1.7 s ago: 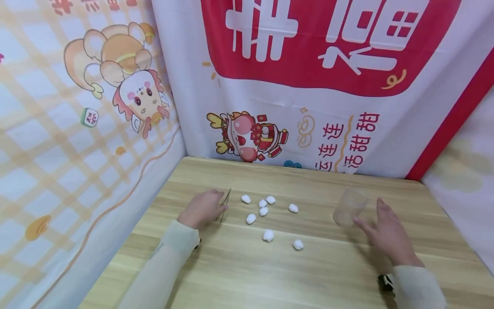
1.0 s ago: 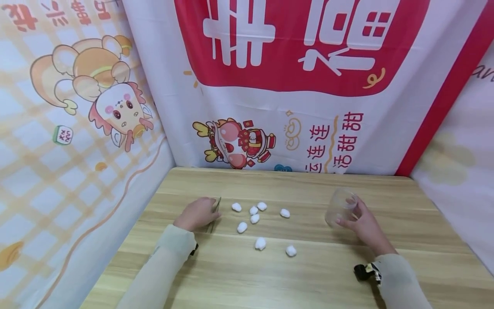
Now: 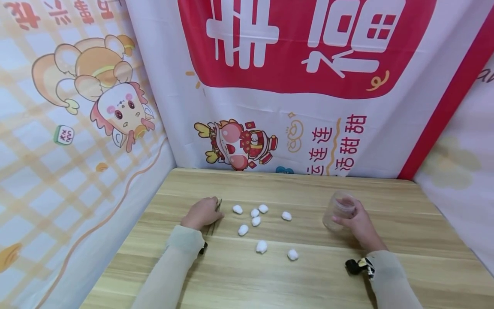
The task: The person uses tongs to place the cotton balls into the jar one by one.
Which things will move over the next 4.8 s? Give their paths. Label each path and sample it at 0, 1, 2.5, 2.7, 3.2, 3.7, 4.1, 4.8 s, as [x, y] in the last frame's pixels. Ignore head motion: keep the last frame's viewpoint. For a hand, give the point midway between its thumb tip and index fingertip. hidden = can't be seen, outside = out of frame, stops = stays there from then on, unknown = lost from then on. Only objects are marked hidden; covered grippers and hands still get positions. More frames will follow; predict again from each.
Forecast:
metal tweezers: [218, 208] [220, 206] [219, 187] [220, 191] [224, 190] [227, 189] [228, 186] [231, 189]
left hand: [216, 211] [216, 211] [217, 185] [217, 184] [220, 184] [222, 184] [224, 180] [228, 184]

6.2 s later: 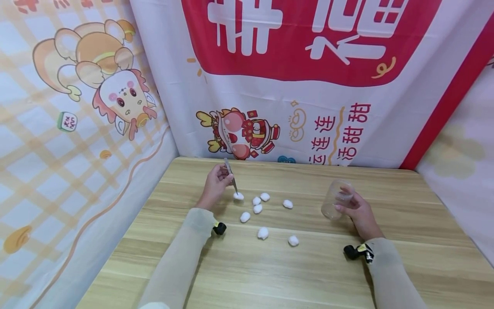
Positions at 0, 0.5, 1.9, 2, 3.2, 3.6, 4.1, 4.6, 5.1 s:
metal tweezers: [231, 176] [234, 170] [262, 157] [264, 157] [293, 152] [306, 155] [314, 156] [324, 156] [334, 159]
white cotton ball: [239, 196] [242, 191] [268, 179] [270, 179] [299, 176] [310, 179] [318, 180] [330, 180] [338, 184]
left hand: [228, 171] [232, 164] [259, 152] [262, 151] [291, 145] [303, 148] [312, 150] [322, 151] [331, 154]

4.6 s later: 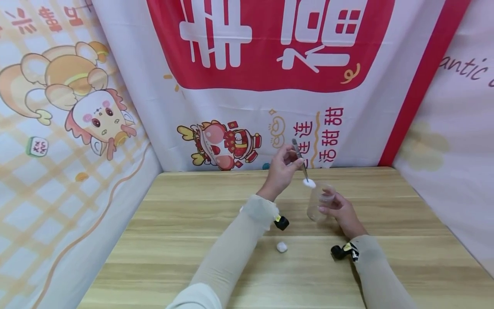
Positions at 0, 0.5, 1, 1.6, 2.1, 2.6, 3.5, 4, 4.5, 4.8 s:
metal tweezers: [301, 160] [310, 162] [313, 163] [314, 168] [314, 169] [313, 169] [308, 170] [302, 171] [295, 173] [292, 175]
white cotton ball: [310, 183] [318, 185] [322, 186] [322, 191] [321, 191] [317, 209] stops
left hand: [299, 155] [308, 157] [310, 158] [310, 161] [310, 163] [309, 163] [304, 162] [298, 164] [292, 167] [290, 170]

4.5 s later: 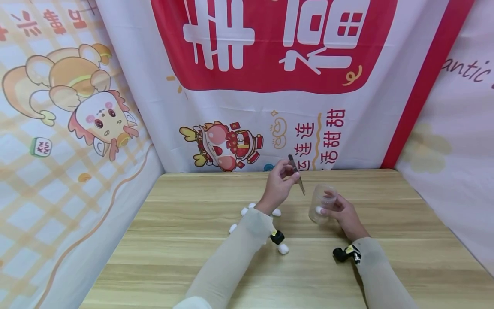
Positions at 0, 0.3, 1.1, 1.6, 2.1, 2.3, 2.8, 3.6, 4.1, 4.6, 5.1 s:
metal tweezers: [297, 174] [294, 177] [285, 181] [282, 183] [276, 185] [275, 186] [273, 190] [273, 194] stops
left hand: [294, 168] [292, 171] [283, 176] [279, 179] [274, 179] [272, 180] [270, 183] [271, 187] stops

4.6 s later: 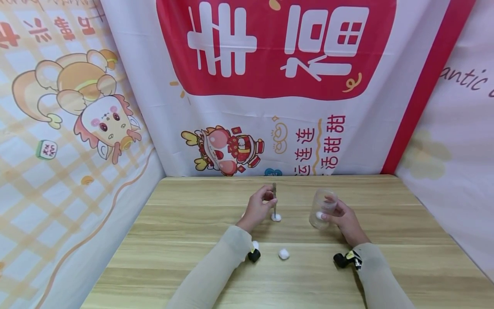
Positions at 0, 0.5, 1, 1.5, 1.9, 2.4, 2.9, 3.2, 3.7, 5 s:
metal tweezers: [275, 201] [275, 201] [273, 199] [274, 196] [275, 189] [281, 181] [289, 176] [294, 173] [299, 172] [314, 169]
white cotton ball: [276, 217] [276, 219] [276, 217] [278, 215] [281, 207] [287, 201] [296, 194] [303, 191] [306, 198] [306, 198]
left hand: [273, 195] [272, 195] [271, 192] [272, 191] [272, 182] [279, 175] [287, 169] [292, 167] [298, 165] [312, 163]

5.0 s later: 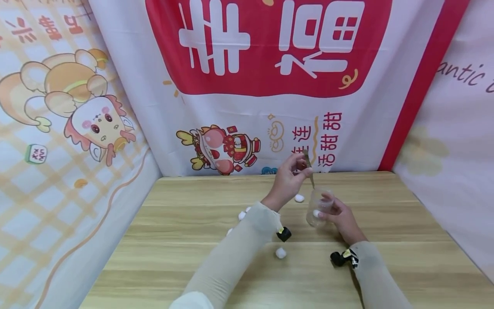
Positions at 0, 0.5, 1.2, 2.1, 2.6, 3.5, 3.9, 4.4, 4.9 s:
metal tweezers: [310, 169] [300, 168] [298, 174] [300, 181] [297, 184] [292, 178] [290, 175] [291, 170] [298, 165]
white cotton ball: [299, 198] [299, 198] [299, 198] [299, 198] [302, 200] [298, 197] [298, 194] [301, 191] [313, 188]
left hand: [307, 163] [298, 163] [296, 170] [299, 175] [295, 178] [289, 173] [288, 170] [289, 166] [295, 160]

